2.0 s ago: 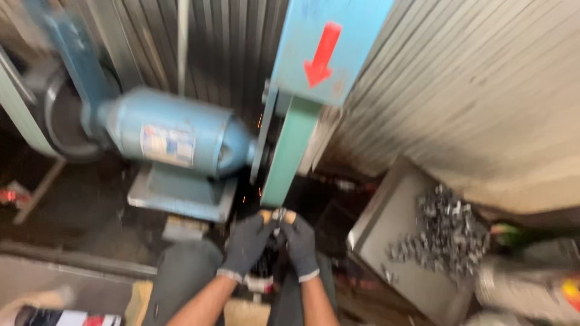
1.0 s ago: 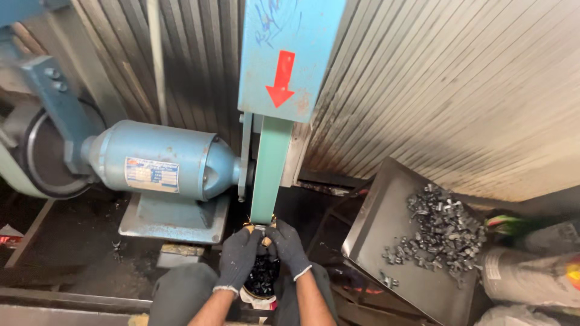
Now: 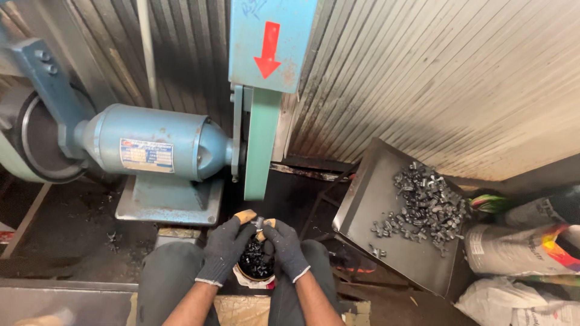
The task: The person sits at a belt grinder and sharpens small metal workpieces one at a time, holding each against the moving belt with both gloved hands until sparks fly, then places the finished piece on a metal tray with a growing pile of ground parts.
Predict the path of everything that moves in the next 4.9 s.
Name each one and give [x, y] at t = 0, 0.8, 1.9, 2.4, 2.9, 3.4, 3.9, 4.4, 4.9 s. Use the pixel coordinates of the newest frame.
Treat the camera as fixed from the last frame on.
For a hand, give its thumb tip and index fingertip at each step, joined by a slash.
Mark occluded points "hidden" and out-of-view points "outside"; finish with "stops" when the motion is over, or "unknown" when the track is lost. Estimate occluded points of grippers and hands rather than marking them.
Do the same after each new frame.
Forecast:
small metal workpiece: [259, 223] [266, 215] hidden hidden [271, 226] [255, 215] [264, 210] [262, 223] [254, 210]
left hand: [255, 223]/[251, 213] [261, 213]/[259, 210] [233, 240]/[235, 235] [258, 238]/[263, 233] [265, 231]/[261, 227] [251, 216]/[248, 224] [260, 215]/[258, 213] [260, 220]/[258, 212] [252, 213]/[249, 220]
right hand: [260, 220]/[254, 223] [270, 213]/[264, 217] unknown

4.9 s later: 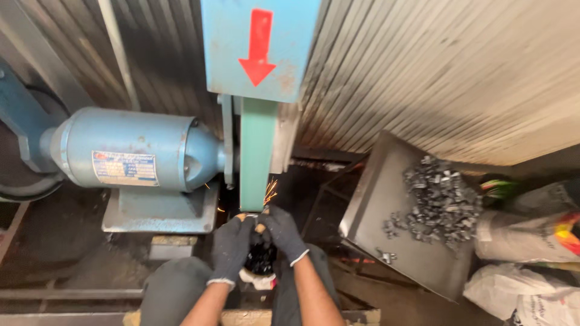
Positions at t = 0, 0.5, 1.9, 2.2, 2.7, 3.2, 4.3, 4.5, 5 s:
small metal workpiece: [253, 216] [264, 229] [265, 214] [266, 218] hidden hidden hidden hidden hidden
small metal workpiece: hidden hidden hidden hidden hidden [269, 245] [255, 214] [266, 214] [263, 229]
left hand: [250, 219]/[248, 225] [261, 227]/[260, 226] [259, 218]/[253, 229] [257, 221]/[254, 219] [277, 264]/[272, 261] [269, 244]/[265, 241] [260, 219]/[256, 217] [258, 217]/[257, 223] [260, 228]/[260, 220]
right hand: [257, 212]/[254, 213] [268, 232]/[268, 220] [269, 209]/[263, 214] [274, 215]/[272, 208] [378, 216]/[389, 207] [266, 254]/[269, 230] [258, 218]/[253, 210] [267, 215]/[262, 215] [265, 229]/[264, 218]

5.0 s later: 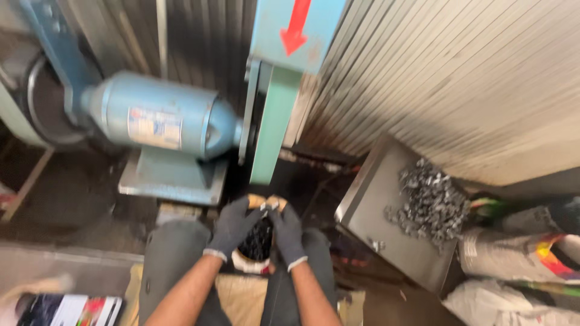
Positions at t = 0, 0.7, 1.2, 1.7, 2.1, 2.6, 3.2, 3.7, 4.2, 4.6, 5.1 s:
small metal workpiece: [266, 207] [257, 197] [264, 207] [260, 202] [260, 196] [266, 193] hidden hidden hidden hidden hidden
small metal workpiece: [376, 245] [376, 245] [376, 245] [376, 245] [376, 245] [376, 245] [377, 224] [269, 224] [269, 209] [255, 194] [260, 193]
left hand: [264, 205]/[264, 199] [256, 200]/[250, 208] [260, 202]/[257, 211] [256, 204]/[251, 203] [258, 197]/[252, 205] [264, 198]/[257, 208] [283, 242]/[279, 239] [279, 229]/[286, 221] [266, 220]/[260, 217] [255, 200]/[249, 203] [260, 200]/[259, 199]
right hand: [268, 207]/[268, 197] [265, 194]/[262, 197] [267, 209]/[269, 201] [262, 202]/[258, 203] [264, 200]/[261, 195] [268, 189]/[265, 188] [367, 219]/[379, 218] [264, 228]/[270, 219] [273, 220]/[270, 206] [255, 189]/[250, 188] [261, 194]/[257, 187]

